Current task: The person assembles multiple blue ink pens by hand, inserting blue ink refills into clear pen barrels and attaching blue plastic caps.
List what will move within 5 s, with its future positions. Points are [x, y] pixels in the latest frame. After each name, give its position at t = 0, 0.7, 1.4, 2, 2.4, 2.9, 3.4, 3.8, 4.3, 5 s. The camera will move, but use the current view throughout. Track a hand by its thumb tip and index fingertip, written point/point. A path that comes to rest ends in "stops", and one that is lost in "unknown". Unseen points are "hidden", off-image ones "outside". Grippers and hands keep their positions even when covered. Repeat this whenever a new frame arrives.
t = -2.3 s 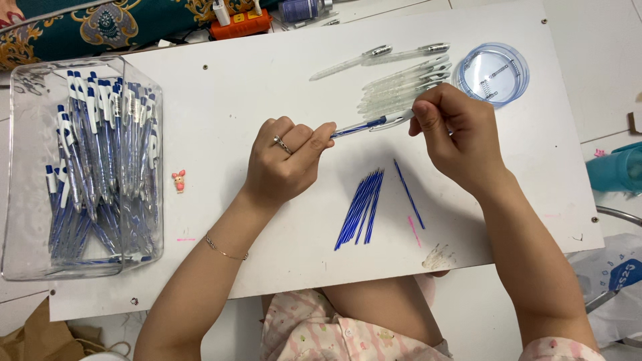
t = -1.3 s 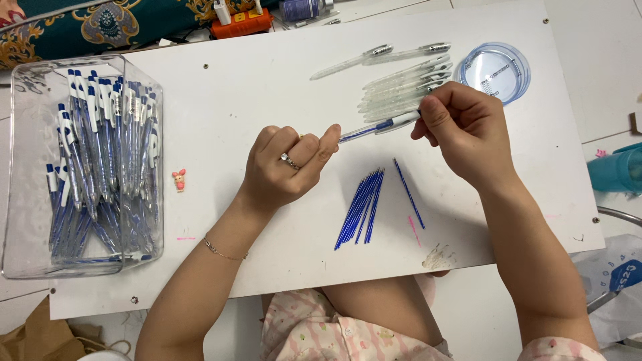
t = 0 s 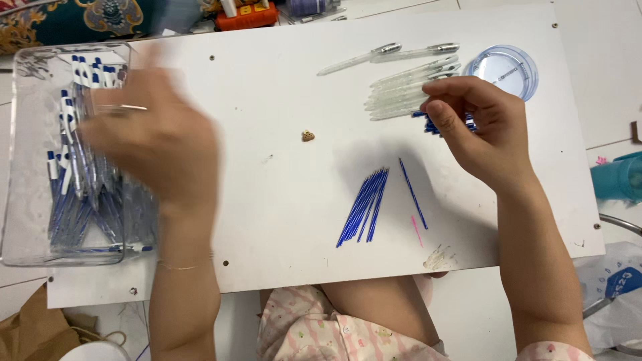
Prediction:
blue and white pen: hidden hidden hidden hidden [71, 125] [72, 111] [78, 105] [74, 110] [75, 110] [71, 126]
left hand: [149, 78]/[147, 47] [93, 105]/[47, 108] [108, 147]/[95, 125] [122, 151]/[105, 109] [120, 188]/[95, 141] [116, 169]/[80, 114] [112, 158]/[68, 108] [119, 211]/[73, 227] [82, 205]/[73, 214] [87, 219]/[68, 216]
right hand: [431, 103]/[427, 91] [413, 126]/[408, 123] [410, 128]/[405, 125] [410, 130]/[404, 125] [408, 132]/[401, 127] [407, 134]/[400, 127] [406, 137]/[398, 133] [406, 138]/[398, 135] [405, 142]/[396, 140] [406, 147]/[395, 144]

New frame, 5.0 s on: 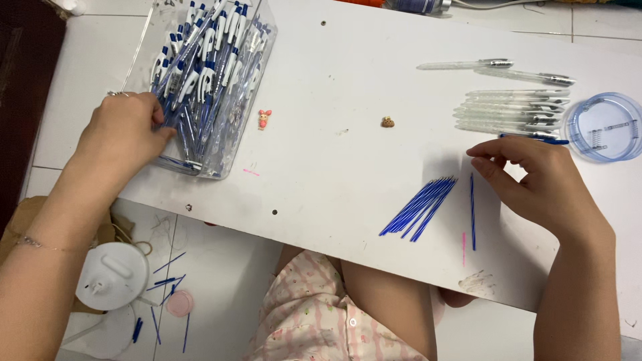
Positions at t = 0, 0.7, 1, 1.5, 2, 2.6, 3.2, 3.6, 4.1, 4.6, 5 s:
blue ink refill: [472, 211] [472, 211] [472, 211] [472, 211] [472, 211] [493, 203] [474, 142] [460, 95] [453, 82] [462, 92] [463, 91]
left hand: [171, 133]/[157, 125] [214, 87]/[196, 47] [209, 87]/[196, 42] [213, 79]/[202, 37] [215, 66]/[184, 23] [485, 184]/[491, 190] [511, 161]/[517, 161] [463, 103]/[469, 102] [455, 85]/[461, 86] [466, 94]/[472, 99] [468, 93]/[475, 100]
right hand: [484, 164]/[473, 158] [480, 168]/[471, 163] [482, 167]/[473, 162] [478, 168]/[470, 167] [485, 184]/[495, 201] [620, 131]/[622, 116] [607, 140]/[601, 133] [614, 124]/[623, 125] [491, 134]/[491, 123] [489, 132]/[486, 120] [496, 128]/[491, 119]

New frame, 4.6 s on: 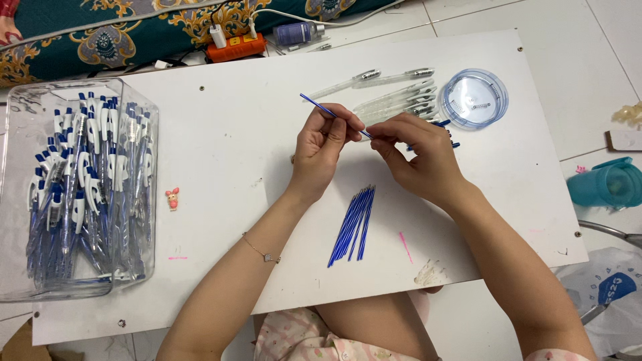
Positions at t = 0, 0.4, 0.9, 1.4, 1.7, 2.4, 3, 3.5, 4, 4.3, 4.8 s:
blue ink refill: [336, 116] [335, 116] [337, 119] [333, 117] [357, 132] [424, 88] [477, 83] [431, 105] hidden hidden hidden
clear pen barrel with white clip: [342, 85] [342, 85] [342, 85] [342, 85] [342, 85] [333, 90] [351, 126] [358, 130] [349, 123] stops
left hand: [341, 117]/[349, 118] [342, 115]/[351, 119] [345, 119]/[354, 123] [338, 117]/[348, 120] [364, 131]/[372, 134] [322, 110]/[321, 93] [335, 128]/[343, 131] [344, 132]/[351, 136] [334, 134]/[344, 127] [334, 136]/[346, 125] [343, 131]/[354, 121]
right hand: [377, 140]/[369, 132] [380, 136]/[371, 130] [379, 137]/[369, 131] [381, 136]/[373, 132] [378, 139]/[369, 135] [403, 118]/[401, 111] [443, 95]/[436, 92] [402, 115]/[401, 108] [427, 151]/[421, 147] [432, 154]/[427, 148] [442, 186]/[441, 181]

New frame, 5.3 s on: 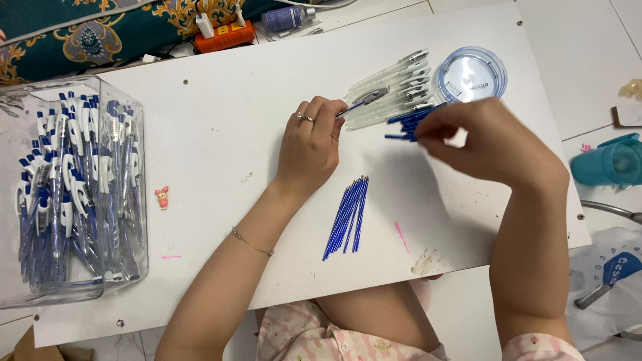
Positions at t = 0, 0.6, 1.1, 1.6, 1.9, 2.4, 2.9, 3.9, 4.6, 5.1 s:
clear pen barrel with white clip: [346, 111] [347, 113] [346, 117] [350, 119] [349, 118] [108, 69] hidden hidden hidden hidden
blue plastic pen cap: [407, 137] [421, 91] [410, 102] [389, 117] [385, 116] hidden hidden hidden hidden hidden
left hand: [333, 118]/[342, 111] [338, 115]/[339, 114] [334, 114]/[337, 114] [336, 109]/[336, 123] [331, 107]/[333, 122] [103, 73]/[80, 70] [60, 194]/[4, 183] [346, 202]/[328, 193] [340, 179]/[339, 175] [342, 178]/[343, 174]
right hand: [428, 142]/[419, 140] [454, 78]/[446, 84] [448, 82]/[434, 94] [418, 108]/[405, 112] [416, 103]/[405, 104] [392, 125]/[387, 99] [386, 134]/[378, 119] [469, 86]/[464, 80] [381, 138]/[375, 145] [363, 149]/[363, 151]

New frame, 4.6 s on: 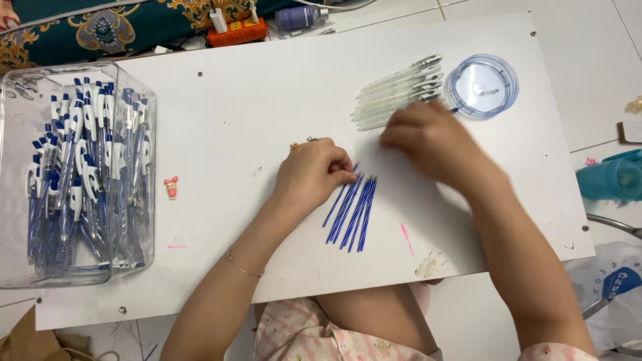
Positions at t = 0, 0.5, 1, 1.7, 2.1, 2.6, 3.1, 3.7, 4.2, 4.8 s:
blue ink refill: [340, 196] [343, 192] [341, 193] [373, 161] [485, 75] [526, 40] [464, 72] hidden hidden hidden
clear pen barrel with white clip: hidden hidden hidden hidden [398, 95] [386, 96] [376, 127] [353, 111] [353, 118] [367, 124]
blue plastic pen cap: hidden hidden hidden hidden hidden hidden hidden hidden [423, 164] [447, 96]
left hand: [348, 176]/[347, 172] [351, 175]/[352, 171] [356, 174]/[344, 162] [379, 107]/[377, 90] [383, 113]/[377, 107] [356, 109]/[365, 115] [361, 133]/[366, 135] [347, 122]/[354, 118] [355, 124]/[355, 119] [349, 124]/[358, 119]
right hand: [392, 138]/[385, 144] [373, 148]/[373, 150] [359, 163]/[362, 166] [383, 140]/[384, 145] [451, 97]/[447, 96] [475, 70]/[473, 72] [419, 102]/[417, 96] [439, 156]/[431, 148] [437, 175]/[440, 168] [478, 88]/[465, 89]

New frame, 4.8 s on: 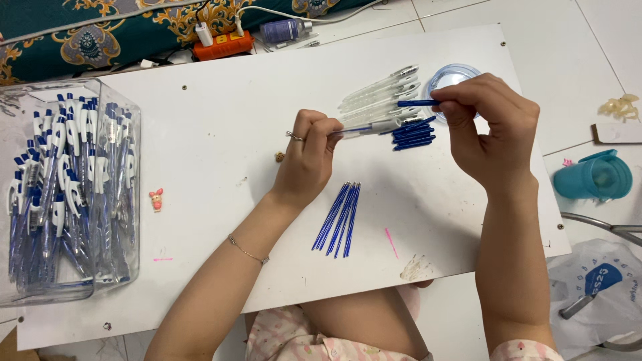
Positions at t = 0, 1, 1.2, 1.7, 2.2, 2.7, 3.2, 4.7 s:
clear pen barrel with white clip: [349, 131] [348, 133] [343, 136] [341, 133] [327, 104] hidden hidden hidden
blue plastic pen cap: [421, 103] [383, 131] [377, 133] [375, 131] hidden hidden hidden hidden
left hand: [333, 132]/[340, 127] [331, 133]/[338, 131] [329, 131]/[335, 132] [326, 127]/[333, 128] [293, 109]/[312, 98] [41, 198]/[9, 167] [190, 119]/[180, 99] [322, 182]/[328, 178]
right hand: [449, 95]/[438, 97] [401, 121]/[403, 119] [398, 123]/[400, 137] [397, 118]/[396, 128] [389, 122]/[398, 102] [370, 139]/[364, 121] [397, 122]/[394, 119] [374, 154]/[375, 153]

